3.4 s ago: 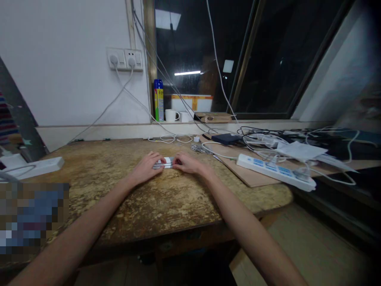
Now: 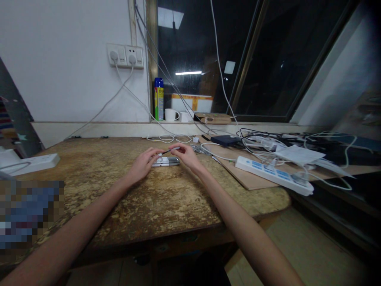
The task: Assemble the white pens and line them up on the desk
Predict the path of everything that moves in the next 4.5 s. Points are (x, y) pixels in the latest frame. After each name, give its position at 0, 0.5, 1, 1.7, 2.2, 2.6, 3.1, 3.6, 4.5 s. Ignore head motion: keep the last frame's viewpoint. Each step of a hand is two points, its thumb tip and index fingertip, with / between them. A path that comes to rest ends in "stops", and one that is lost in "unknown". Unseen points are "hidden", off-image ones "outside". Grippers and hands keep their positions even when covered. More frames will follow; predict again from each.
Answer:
white pen: (157, 155) (152, 155) (153, 154) (154, 155) (148, 152) (145, 152) (145, 152) (149, 151) (148, 150)
gray pen grip with ink refill: (172, 149) (179, 147) (172, 153) (172, 153) (174, 148) (176, 146) (175, 146) (177, 145) (175, 148)
left hand: (161, 156)/(166, 153) (157, 155)/(160, 153) (159, 156)/(163, 153) (157, 156)/(164, 154) (153, 152)/(155, 147) stops
right hand: (171, 151)/(169, 150) (178, 148)/(176, 149) (173, 151)/(172, 156) (170, 153)/(171, 158) (177, 146)/(178, 151) (179, 148)/(180, 149) (179, 145)/(179, 147) (181, 143)/(180, 149) (179, 145)/(179, 151)

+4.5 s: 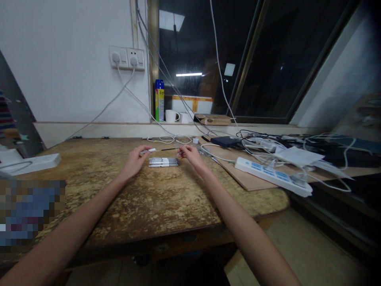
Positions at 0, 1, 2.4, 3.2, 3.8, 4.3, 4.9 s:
white pen: (149, 151) (154, 155) (153, 155) (159, 158) stops
left hand: (151, 152)/(154, 150) (159, 156)/(162, 154) (157, 155)/(159, 153) (161, 158)/(164, 157) stops
right hand: (179, 146)/(179, 152) (172, 151)/(173, 155) (176, 150)/(175, 148) (168, 153)/(168, 154) (170, 153)/(167, 157) (170, 154)/(168, 152) (171, 154)/(168, 153)

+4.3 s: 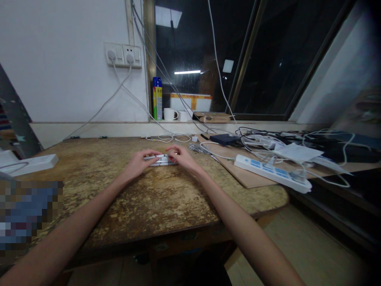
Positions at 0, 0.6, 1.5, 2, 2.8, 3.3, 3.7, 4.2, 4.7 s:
white pen: (159, 156) (160, 156) (156, 153) (171, 150) (183, 150) stops
left hand: (160, 158)/(162, 156) (160, 157)/(163, 156) (158, 150)/(159, 150) (156, 149)/(159, 150) (150, 150)/(154, 152) (150, 150)/(154, 152) (150, 151)/(154, 153) (149, 151)/(153, 153) (149, 154)/(152, 153)
right hand: (168, 153)/(166, 151) (169, 153)/(166, 152) (162, 155)/(160, 157) (174, 139)/(172, 141) (192, 133)/(186, 141) (195, 131)/(186, 139) stops

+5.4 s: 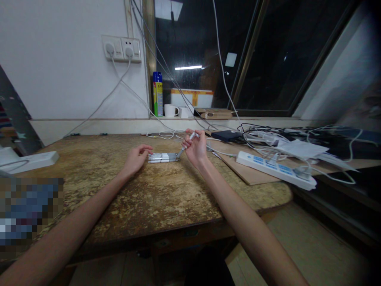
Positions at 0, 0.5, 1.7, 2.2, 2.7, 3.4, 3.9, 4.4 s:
white pen: (186, 145) (187, 144) (176, 145) (164, 154) (164, 176) stops
left hand: (149, 151)/(153, 150) (149, 152)/(153, 150) (157, 149)/(160, 145) (158, 149)/(155, 152) (156, 180)/(158, 180) (157, 161)/(160, 160) (162, 159)/(162, 156) (158, 156)/(158, 159)
right hand: (196, 129)/(189, 132) (196, 128)/(189, 132) (171, 140)/(171, 137) (170, 148)/(171, 158) (171, 180)/(171, 178) (173, 164)/(173, 162) (167, 161)/(166, 161) (170, 157)/(168, 160)

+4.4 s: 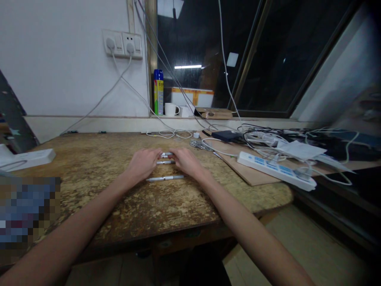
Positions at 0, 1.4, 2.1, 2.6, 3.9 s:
white pen: (166, 154) (163, 152) (165, 154) (154, 150) (145, 147)
gray pen grip with ink refill: hidden hidden (176, 150) (175, 145) (176, 142)
left hand: (160, 155)/(160, 158) (163, 152)/(158, 160) (162, 151)/(156, 163) (161, 151)/(163, 149) (151, 148)/(151, 143)
right hand: (172, 157)/(170, 160) (165, 152)/(165, 153) (169, 155)/(170, 152) (173, 146)/(171, 144) (179, 142)/(178, 143)

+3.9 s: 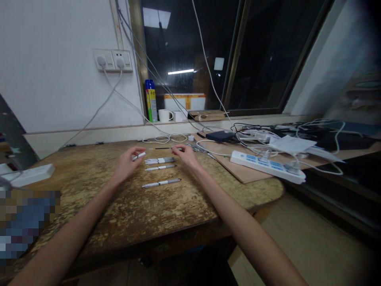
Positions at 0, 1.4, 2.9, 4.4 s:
white pen: (139, 156) (141, 154) (147, 157) (155, 158)
left hand: (145, 156)/(146, 151) (146, 152)/(149, 151) (153, 157)/(154, 155) (155, 159)/(158, 158)
right hand: (172, 148)/(171, 149) (174, 147)/(171, 155) (169, 149)/(166, 156) (162, 156)/(161, 153)

